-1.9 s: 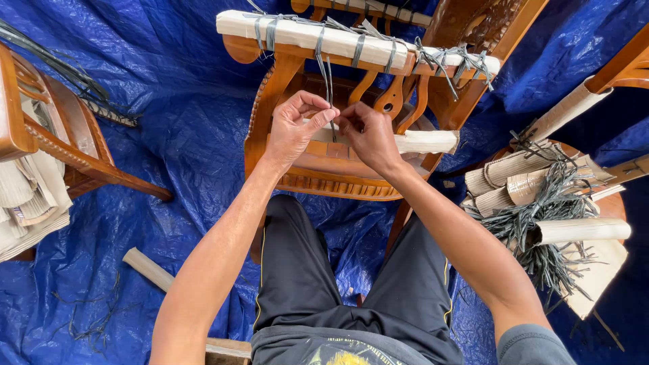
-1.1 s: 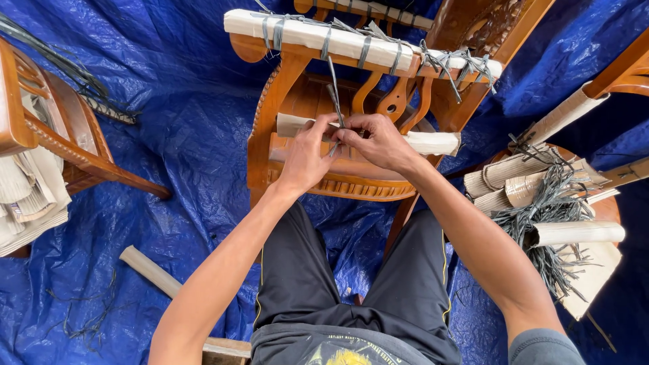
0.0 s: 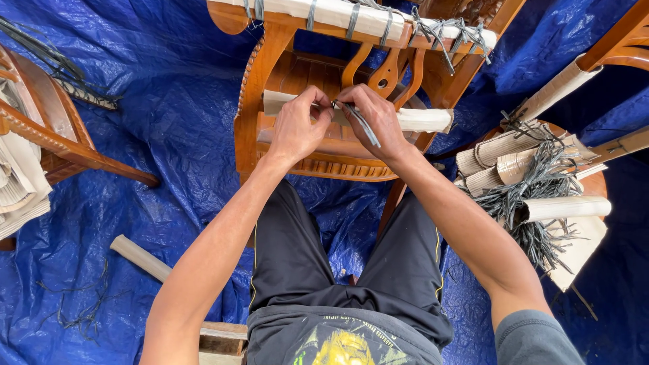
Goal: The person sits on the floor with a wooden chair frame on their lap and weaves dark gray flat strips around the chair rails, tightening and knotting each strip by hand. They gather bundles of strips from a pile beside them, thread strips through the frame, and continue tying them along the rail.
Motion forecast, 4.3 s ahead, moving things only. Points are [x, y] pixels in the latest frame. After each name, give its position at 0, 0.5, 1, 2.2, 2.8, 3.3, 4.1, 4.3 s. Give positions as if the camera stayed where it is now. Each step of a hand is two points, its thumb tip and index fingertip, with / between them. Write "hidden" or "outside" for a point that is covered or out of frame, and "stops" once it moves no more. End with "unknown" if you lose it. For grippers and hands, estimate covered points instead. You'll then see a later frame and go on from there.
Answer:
dark gray flat strip: [343, 106] [344, 104] [344, 103] [310, 126] [329, 109] [330, 112] [323, 103] [325, 106]
left hand: [331, 110]/[326, 106] [336, 112]/[330, 107] [330, 112]/[326, 108] [322, 119]/[324, 116] [319, 109]/[323, 100] [316, 109]/[322, 101] [327, 101]/[323, 98] [329, 103]/[323, 101]
right hand: [344, 110]/[345, 101] [340, 103]/[347, 99] [348, 103]/[341, 90] [337, 84]/[331, 76] [338, 97]/[338, 95] [338, 101]/[337, 99] [326, 139]/[323, 133] [332, 137]/[330, 134]

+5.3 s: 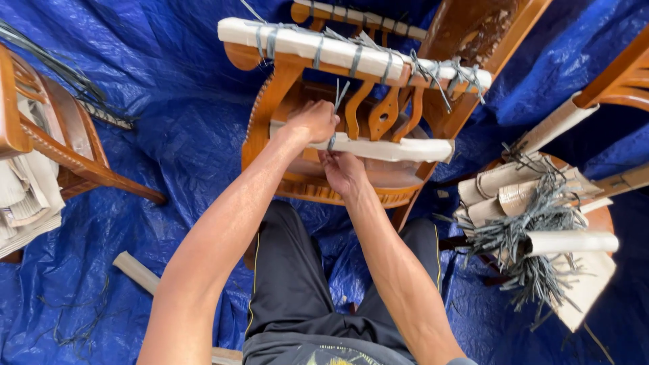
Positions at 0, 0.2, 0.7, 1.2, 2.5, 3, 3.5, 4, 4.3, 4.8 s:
dark gray flat strip: [332, 140] [331, 141] [332, 144] [330, 133] [315, 110] [328, 137] stops
left hand: [335, 118]/[329, 120] [336, 123]/[331, 127] [342, 126]/[339, 135] [337, 115]/[334, 113] [320, 117]/[314, 106] [320, 165]/[325, 154] [319, 169]/[314, 154] [328, 163]/[324, 166] [326, 157]/[322, 159] [324, 167]/[323, 167]
right hand: [338, 140]/[331, 137] [338, 139]/[331, 135] [341, 132]/[338, 125] [389, 153]/[381, 152] [329, 123]/[333, 120] [337, 122]/[336, 113] [338, 120]/[334, 112] [336, 116]/[335, 112] [344, 116]/[341, 113] [341, 115]/[340, 114]

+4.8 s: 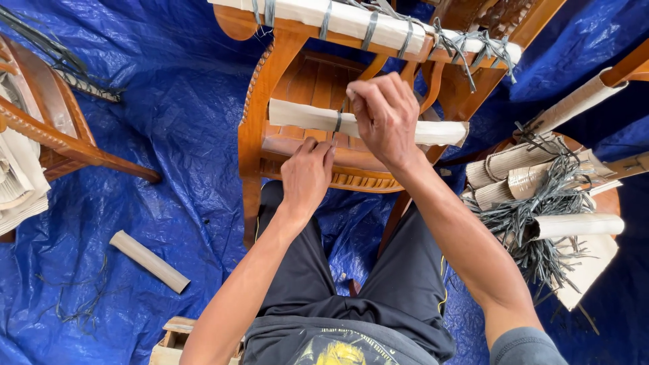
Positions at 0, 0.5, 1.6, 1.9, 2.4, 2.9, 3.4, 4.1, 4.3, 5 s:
dark gray flat strip: [338, 122] [341, 119] [342, 118] [331, 113] [342, 119] [335, 124] [338, 116] [342, 114] [342, 112] [346, 108]
left hand: [332, 149]/[330, 149] [328, 135]/[336, 115] [340, 117]/[334, 111] [338, 116]/[327, 100] [329, 128]/[323, 129] [338, 130]/[334, 124] [335, 116]/[335, 123] [325, 144]/[326, 152] [329, 142]/[329, 147] [337, 111]/[336, 104]
right hand: [354, 91]/[354, 91] [338, 138]/[339, 134] [342, 128]/[340, 118] [341, 123]/[343, 119] [338, 117]/[343, 115] [339, 121]/[349, 118] [351, 123]/[348, 115] [356, 101]/[354, 94] [360, 99]/[367, 91] [342, 122]/[345, 117]

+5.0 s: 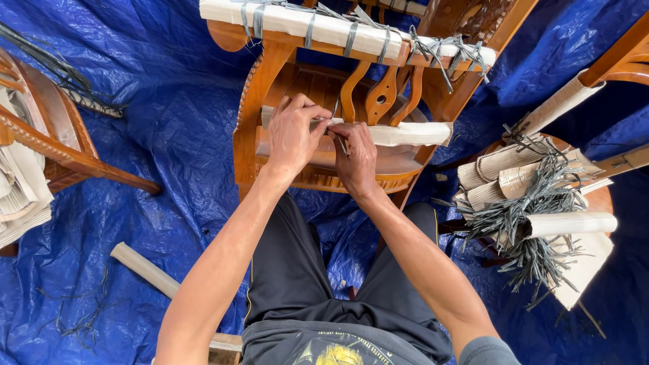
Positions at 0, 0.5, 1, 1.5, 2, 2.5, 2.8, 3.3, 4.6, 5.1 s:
bundle of dark gray strips: [544, 181] [544, 181] [544, 181] [544, 181] [544, 181] [544, 181] [544, 181] [544, 181] [550, 191] [573, 174]
left hand: [326, 123]/[326, 117] [325, 125]/[327, 119] [328, 123]/[327, 119] [328, 123]/[326, 119] [322, 127]/[327, 119] [324, 127]/[321, 121] [323, 120]/[318, 117] [320, 125]/[321, 108] [341, 256]/[341, 248] [340, 259]/[341, 251]
right hand: [332, 134]/[334, 128] [339, 133]/[338, 128] [340, 119]/[348, 120] [334, 124]/[336, 122] [335, 124]/[334, 130] [334, 122]/[331, 127] [342, 125]/[349, 127] [367, 206]/[366, 208] [512, 191]/[522, 188] [562, 170]/[563, 172]

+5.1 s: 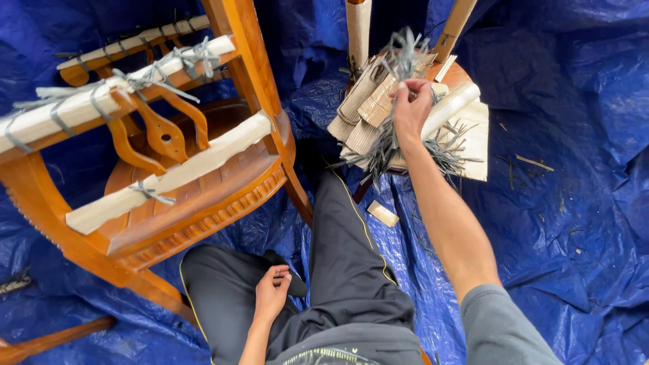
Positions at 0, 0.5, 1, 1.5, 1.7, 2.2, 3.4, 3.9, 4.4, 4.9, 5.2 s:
bundle of dark gray strips: [404, 86] [332, 219] [302, 285] [299, 307] [291, 313] [293, 305] [356, 151] stops
dark gray flat strip: hidden hidden hidden [227, 267] [217, 281] [165, 296] [188, 245] [192, 242] [193, 240] [160, 196] [157, 225]
left hand: [288, 278]/[286, 269] [290, 272]/[287, 262] [240, 273]/[247, 262] [255, 277]/[263, 263] [243, 289]/[249, 273] [152, 297]/[163, 281] [182, 250]/[189, 246] [144, 223]/[129, 204] [142, 222]/[132, 204] [147, 198]/[147, 195] [135, 199]/[133, 198]
right hand: [398, 87]/[401, 88] [337, 211]/[332, 199] [309, 282]/[307, 268] [304, 308]/[301, 294] [298, 312]/[294, 296] [301, 305]/[297, 293] [227, 260]/[227, 265] [191, 239]/[190, 245] [178, 206]/[175, 207] [177, 211]/[179, 211] [166, 229]/[164, 232]

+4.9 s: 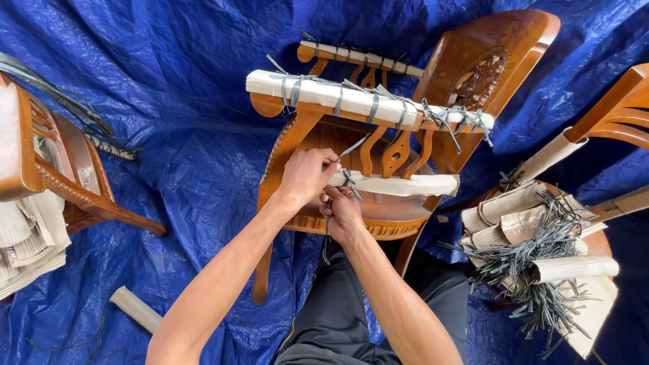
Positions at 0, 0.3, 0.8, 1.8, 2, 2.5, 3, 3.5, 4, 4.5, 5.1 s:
dark gray flat strip: [335, 167] [328, 189] [336, 172] [337, 153] [334, 167] [340, 156] [330, 160] [331, 159] [332, 167] stops
left hand: [339, 166]/[336, 162] [337, 162]/[334, 160] [327, 179]/[332, 173] [340, 148]/[331, 142] [338, 144]/[331, 143] [334, 158]/[337, 151] [330, 158]/[323, 156] [328, 158]/[322, 153] [320, 172]/[320, 167] [327, 178]/[325, 167] [332, 174]/[328, 172]
right hand: [327, 184]/[328, 185] [327, 195]/[321, 196] [354, 132]/[345, 134] [330, 173]/[326, 175] [329, 184]/[322, 189] [344, 148]/[347, 155] [341, 157]/[331, 150] [325, 169]/[326, 158] [329, 161]/[332, 162] [332, 166]/[334, 165] [342, 170]/[341, 163]

